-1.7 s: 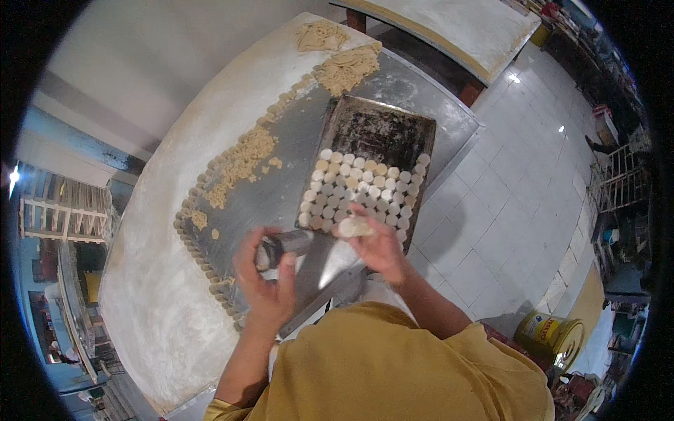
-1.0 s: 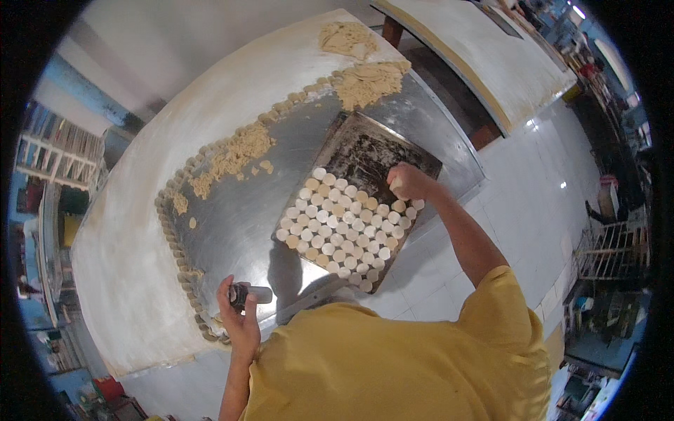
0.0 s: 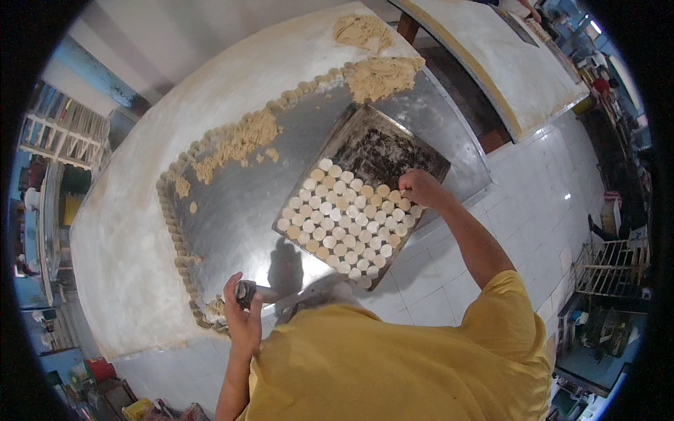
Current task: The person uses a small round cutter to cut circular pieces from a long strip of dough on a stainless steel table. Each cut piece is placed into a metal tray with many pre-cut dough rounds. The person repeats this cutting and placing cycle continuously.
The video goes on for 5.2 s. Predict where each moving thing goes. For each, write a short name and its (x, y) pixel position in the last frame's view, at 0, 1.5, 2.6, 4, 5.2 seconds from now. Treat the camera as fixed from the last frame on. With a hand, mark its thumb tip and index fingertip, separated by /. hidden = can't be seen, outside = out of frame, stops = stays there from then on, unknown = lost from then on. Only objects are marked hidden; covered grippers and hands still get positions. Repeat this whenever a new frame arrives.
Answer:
round metal dough cutter: (253, 294) (195, 293) (192, 291) (194, 281) (243, 293)
left hand: (258, 296)/(240, 274) (196, 300)/(189, 287) (191, 295)/(191, 286) (198, 285)/(186, 259) (249, 293)/(230, 275)
right hand: (406, 196)/(405, 190) (208, 300)/(206, 289) (207, 284)/(204, 279) (223, 271)/(213, 262) (372, 172)/(363, 166)

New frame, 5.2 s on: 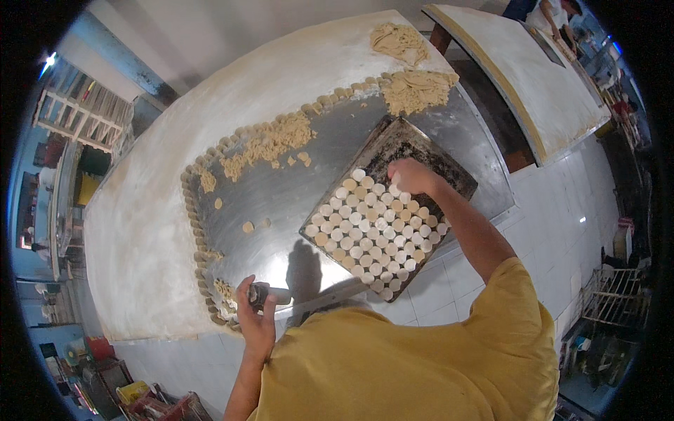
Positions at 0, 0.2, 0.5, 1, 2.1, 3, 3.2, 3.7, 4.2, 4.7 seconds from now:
round metal dough cutter: (266, 296) (259, 298) (249, 313) (186, 265) (206, 282) (218, 309) (217, 311) (213, 299) (222, 256) (253, 280)
stack of dough rounds: hidden hidden hidden hidden hidden hidden hidden hidden (338, 212) (382, 157)
left hand: (272, 296)/(254, 277) (270, 303)/(253, 282) (258, 317)/(242, 306) (188, 271)/(180, 264) (203, 288)/(201, 279) (217, 318)/(214, 303) (217, 317)/(219, 309) (210, 298)/(209, 287) (233, 262)/(217, 237) (263, 283)/(247, 261)
right hand: (401, 185)/(392, 177) (391, 177)/(385, 174) (378, 170)/(376, 160) (223, 266)/(220, 249) (227, 316)/(227, 292) (233, 325)/(225, 307) (235, 325)/(228, 310) (228, 306)/(228, 285) (328, 223)/(327, 207) (382, 168)/(374, 159)

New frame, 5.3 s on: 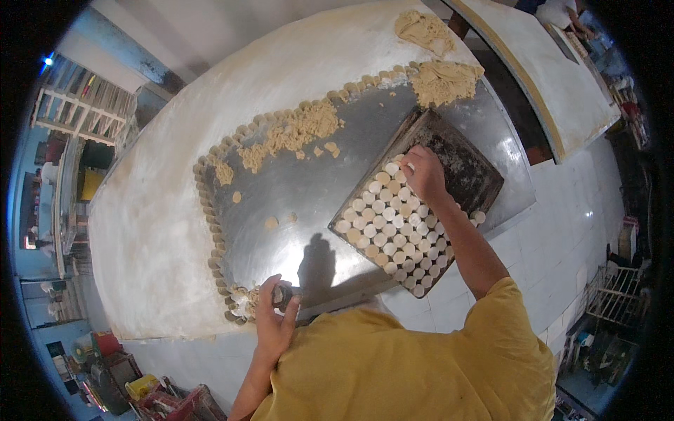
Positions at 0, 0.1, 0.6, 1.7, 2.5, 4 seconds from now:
round metal dough cutter: (282, 295) (280, 296) (204, 306) (215, 301) (216, 297) (291, 269)
left hand: (295, 299)/(278, 277) (293, 300)/(276, 279) (212, 312)/(199, 303) (217, 308)/(212, 297) (216, 303)/(212, 292) (299, 276)/(286, 250)
right hand: (405, 168)/(406, 160) (405, 174)/(407, 169) (257, 303)/(252, 290) (249, 299)/(242, 289) (246, 291)/(240, 284) (364, 258)/(360, 235)

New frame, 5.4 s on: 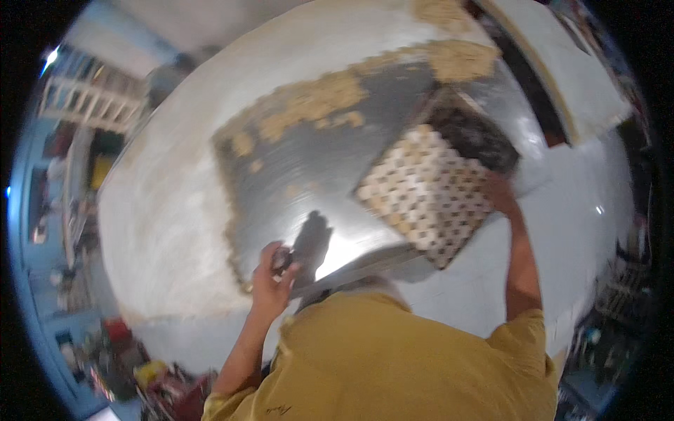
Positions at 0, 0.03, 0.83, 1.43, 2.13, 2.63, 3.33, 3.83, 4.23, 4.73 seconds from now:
round metal dough cutter: (282, 260) (277, 261) (232, 248) (220, 241) (235, 248) (313, 255) (315, 254) (303, 275) (235, 302) (245, 293)
left hand: (294, 266)/(279, 244) (286, 268)/(270, 249) (231, 256)/(228, 240) (220, 250)/(213, 235) (240, 252)/(237, 242) (321, 261)/(315, 233) (326, 257)/(312, 234) (316, 280)/(300, 260) (241, 306)/(227, 296) (245, 300)/(239, 285)
right hand: (479, 188)/(481, 177) (479, 187)/(481, 174) (249, 257)/(246, 242) (255, 247)/(249, 236) (262, 264)/(256, 249) (336, 234)/(327, 224) (460, 150)/(456, 142) (456, 139)/(452, 129) (313, 225)/(307, 203) (262, 298)/(261, 280)

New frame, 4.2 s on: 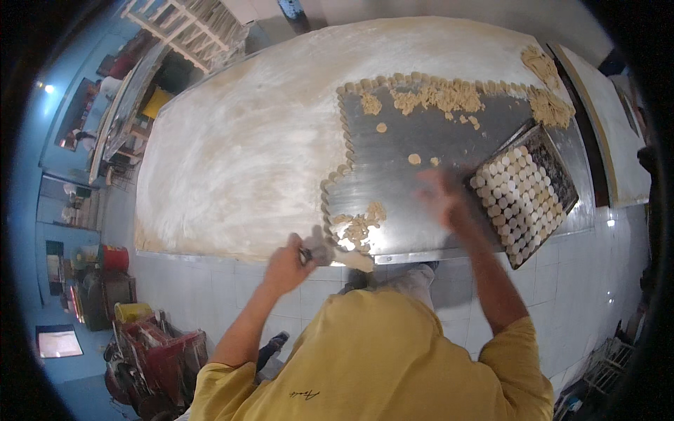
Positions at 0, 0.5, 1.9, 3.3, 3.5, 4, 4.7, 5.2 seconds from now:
round metal dough cutter: (313, 254) (323, 248) (332, 239) (428, 208) (394, 221) (402, 228) (391, 243) (368, 240)
stack of dough rounds: hidden hidden hidden (521, 179) (541, 155) (525, 163) (528, 168) hidden
left hand: (319, 260)/(304, 245) (320, 257)/(320, 239) (335, 248)/(336, 237) (439, 222)/(426, 200) (404, 227)/(394, 206) (413, 235)/(402, 213) (401, 248)/(388, 228) (375, 246)/(361, 226)
right hand: (425, 199)/(426, 177) (331, 262)/(339, 243) (345, 234)/(343, 225) (530, 171)/(519, 158) (542, 156)/(542, 143) (527, 163)/(522, 154) (526, 169)/(531, 168) (489, 165)/(484, 162)

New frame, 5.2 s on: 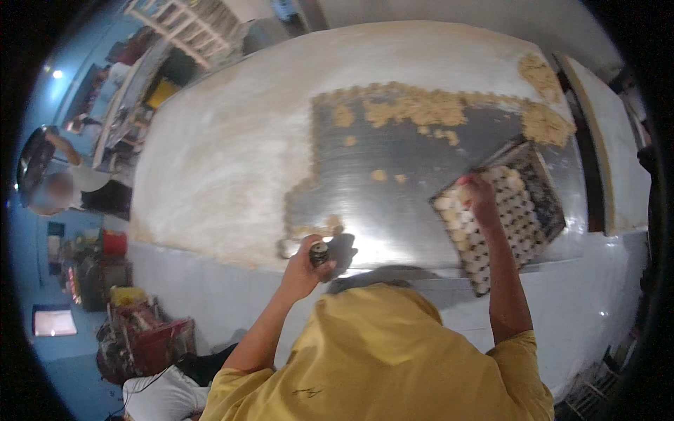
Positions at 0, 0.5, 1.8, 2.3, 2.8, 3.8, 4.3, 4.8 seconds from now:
round metal dough cutter: (320, 254) (279, 235) (282, 232) (276, 219) (277, 223) (276, 204) (284, 216) (304, 232)
stack of dough rounds: hidden hidden hidden hidden hidden hidden (332, 211) (437, 204)
left hand: (327, 260)/(315, 240) (277, 242)/(272, 225) (280, 237)/(286, 227) (273, 224)/(269, 211) (271, 230)/(272, 217) (280, 206)/(277, 189) (282, 219)/(288, 209) (306, 239)/(305, 236)
right hand: (459, 185)/(456, 180) (300, 246)/(302, 230) (300, 229)/(300, 223) (301, 235)/(299, 219) (297, 236)/(297, 222) (300, 209)/(294, 196) (328, 217)/(331, 200) (426, 210)/(444, 186)

